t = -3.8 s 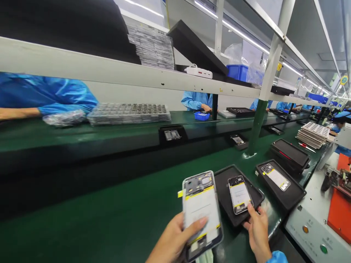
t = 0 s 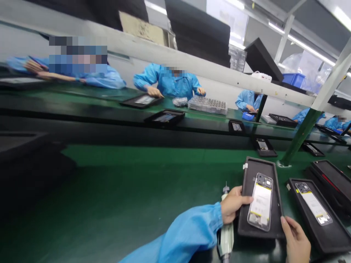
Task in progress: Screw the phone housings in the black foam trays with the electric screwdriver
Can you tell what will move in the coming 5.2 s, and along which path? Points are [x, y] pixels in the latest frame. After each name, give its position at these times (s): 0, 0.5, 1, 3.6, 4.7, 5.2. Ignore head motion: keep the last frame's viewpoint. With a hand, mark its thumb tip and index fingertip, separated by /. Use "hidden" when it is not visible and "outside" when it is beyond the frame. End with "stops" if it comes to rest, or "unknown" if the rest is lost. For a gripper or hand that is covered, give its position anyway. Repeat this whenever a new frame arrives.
black foam tray: [261, 197] [252, 203] [235, 207] [169, 234] stops
phone housing with white battery label: [261, 202] [251, 211] [233, 217] [166, 238] stops
left hand: [259, 201]/[255, 192] [243, 217]/[245, 198] [218, 226]/[225, 201] unknown
right hand: [283, 217]/[285, 217] [268, 214]/[275, 206] [257, 207]/[264, 199] unknown

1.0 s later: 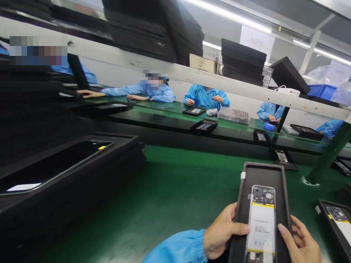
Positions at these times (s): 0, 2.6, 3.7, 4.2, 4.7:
black foam tray: [263, 218] [206, 230] stops
phone housing with white battery label: [262, 228] [204, 234] stops

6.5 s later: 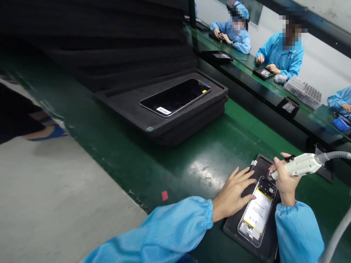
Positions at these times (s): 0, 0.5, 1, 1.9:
white electric screwdriver: [299, 166] [292, 166] [299, 169] [314, 231]
left hand: [255, 199]/[257, 181] [254, 201]/[257, 182] [255, 200]/[257, 181] [268, 209]/[276, 177]
right hand: [275, 158]/[283, 156] [269, 159]/[275, 159] [275, 162]/[282, 160] [318, 235]/[321, 216]

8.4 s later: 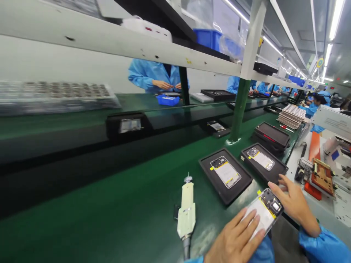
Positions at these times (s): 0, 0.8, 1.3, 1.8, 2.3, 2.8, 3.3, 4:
phone housing with white battery label: [262, 213] [327, 167] [318, 176] [322, 177] stops
phone housing with white battery label: [225, 171] [225, 171] [225, 171] [225, 171] [225, 171] [225, 171] [225, 171] [236, 190]
right hand: [269, 184]/[274, 175] [327, 151]/[330, 153] [313, 158]/[318, 162] [306, 182]/[316, 173] [323, 224]/[329, 236] unknown

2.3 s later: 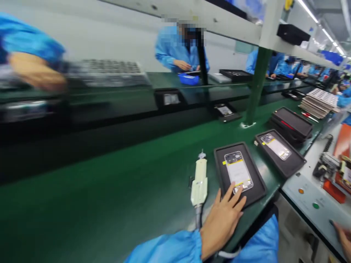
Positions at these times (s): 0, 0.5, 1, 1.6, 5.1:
phone housing with white battery label: [238, 171] [238, 171] [238, 171] [243, 173] [235, 155]
left hand: [237, 212]/[246, 200] [205, 192]/[205, 180] [204, 190]/[200, 174] [205, 190]/[202, 174] [242, 175]/[244, 163]

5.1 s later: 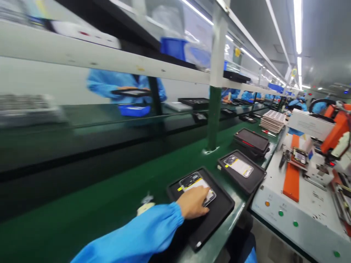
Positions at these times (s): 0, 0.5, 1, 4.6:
phone housing with white battery label: [299, 156] [299, 156] [262, 192] [198, 204]
phone housing with white battery label: [196, 188] [195, 183] [158, 188] [295, 157]
left hand: [204, 210]/[208, 195] [200, 191]/[205, 186] [141, 189]/[147, 193] [211, 200]/[204, 179]

